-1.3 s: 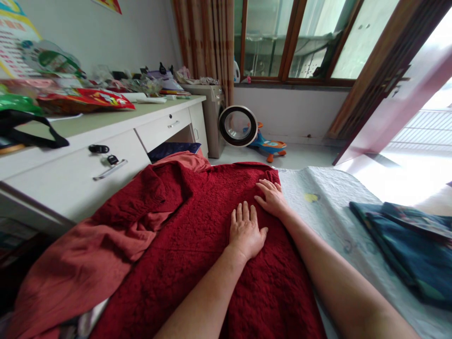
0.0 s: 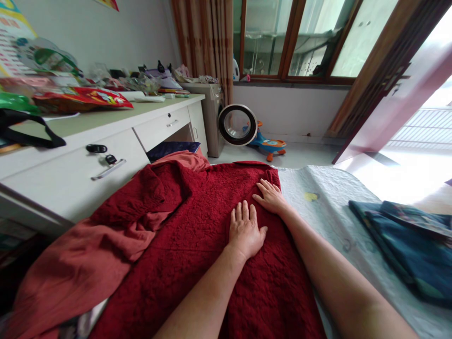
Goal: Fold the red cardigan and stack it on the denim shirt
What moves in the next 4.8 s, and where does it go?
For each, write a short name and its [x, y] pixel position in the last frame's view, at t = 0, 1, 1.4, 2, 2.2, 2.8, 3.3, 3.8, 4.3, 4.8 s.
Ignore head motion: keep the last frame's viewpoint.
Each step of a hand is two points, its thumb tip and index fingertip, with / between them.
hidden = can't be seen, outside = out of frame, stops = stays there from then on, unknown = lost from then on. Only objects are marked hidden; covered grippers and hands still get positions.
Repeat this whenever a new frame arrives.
right hand: [253, 195]/[256, 184] [260, 181]/[259, 176] [258, 184]/[257, 178] [259, 182]/[263, 170] [253, 189]/[259, 173] [250, 193]/[258, 176] [257, 183]/[259, 175] [254, 183]/[254, 173] [246, 199]/[249, 180] [252, 188]/[255, 175]

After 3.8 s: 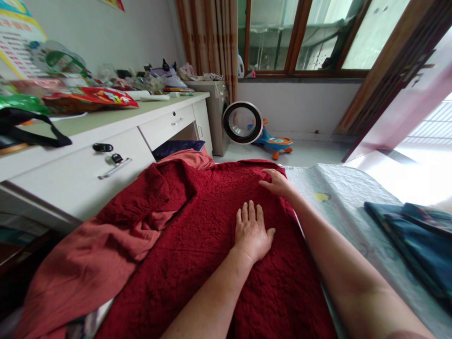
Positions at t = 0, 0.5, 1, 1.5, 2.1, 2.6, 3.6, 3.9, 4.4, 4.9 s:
right hand: [260, 183]/[260, 172] [252, 198]/[255, 179] [258, 188]/[261, 174] [265, 182]/[265, 175] [260, 187]/[264, 187] [264, 183]/[267, 178] [254, 197]/[259, 180] [255, 198]/[260, 178] [260, 185]/[265, 174] [265, 181]/[268, 174]

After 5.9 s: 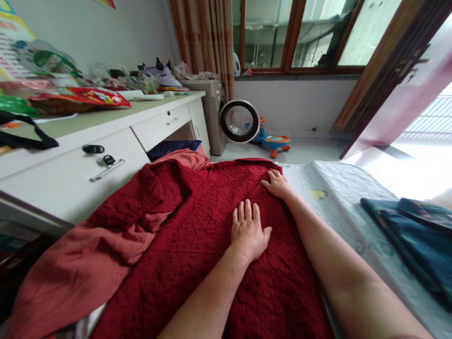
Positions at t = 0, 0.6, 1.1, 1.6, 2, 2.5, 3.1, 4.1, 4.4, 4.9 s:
red knit cardigan: [216, 237] [216, 237] [215, 237] [216, 237] [215, 238] [216, 239] [218, 243] [213, 257] stops
right hand: [262, 180]/[266, 172] [261, 182]/[268, 170] [263, 181]/[271, 167] [255, 186]/[258, 181] [252, 185]/[259, 175] [256, 180]/[264, 172] [263, 192]/[259, 184] [275, 215]/[274, 199] [269, 234]/[271, 216] [268, 236]/[278, 217]

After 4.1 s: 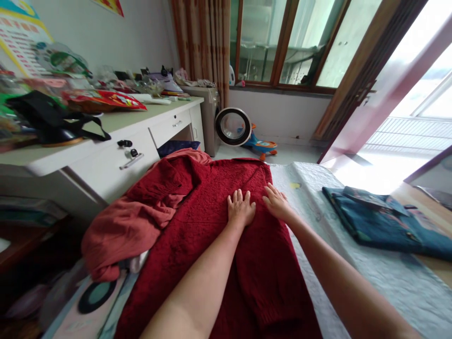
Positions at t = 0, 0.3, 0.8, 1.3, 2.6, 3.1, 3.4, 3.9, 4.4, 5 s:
left hand: [254, 203]/[248, 191] [252, 202]/[247, 191] [252, 203]/[248, 191] [253, 203]/[252, 190] [254, 203]/[250, 189] [255, 208]/[256, 203] [262, 242]/[257, 221] [265, 256]/[257, 227] [264, 255]/[258, 227] [262, 253]/[252, 225]
right hand: [264, 197]/[263, 187] [259, 211]/[260, 200] [258, 212]/[266, 200] [266, 213]/[265, 198] [259, 215]/[270, 200] [259, 215]/[263, 202] [259, 215]/[263, 202] [253, 203]/[257, 193] [258, 196]/[261, 188] [263, 226]/[266, 211]

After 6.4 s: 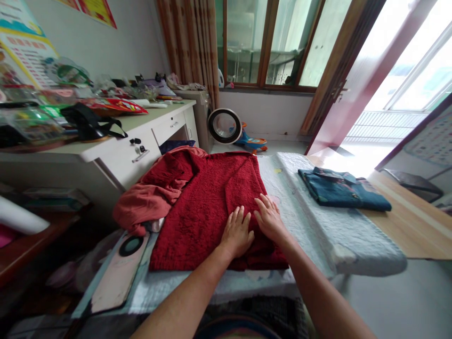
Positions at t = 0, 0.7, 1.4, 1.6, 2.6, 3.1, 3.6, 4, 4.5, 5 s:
left hand: [252, 232]/[249, 214] [260, 241]/[255, 220] [261, 245]/[251, 218] [261, 245]/[251, 219] [255, 257]/[248, 224] [251, 229]/[251, 213] [250, 235]/[246, 215] stops

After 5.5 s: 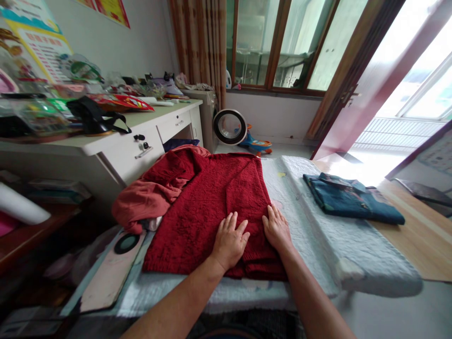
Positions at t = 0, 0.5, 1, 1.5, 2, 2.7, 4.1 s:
right hand: [265, 216]/[268, 206] [264, 219]/[259, 205] [260, 219]/[261, 207] [260, 219]/[265, 206] [261, 219]/[267, 207] [257, 223]/[254, 210] [255, 204]/[252, 202]

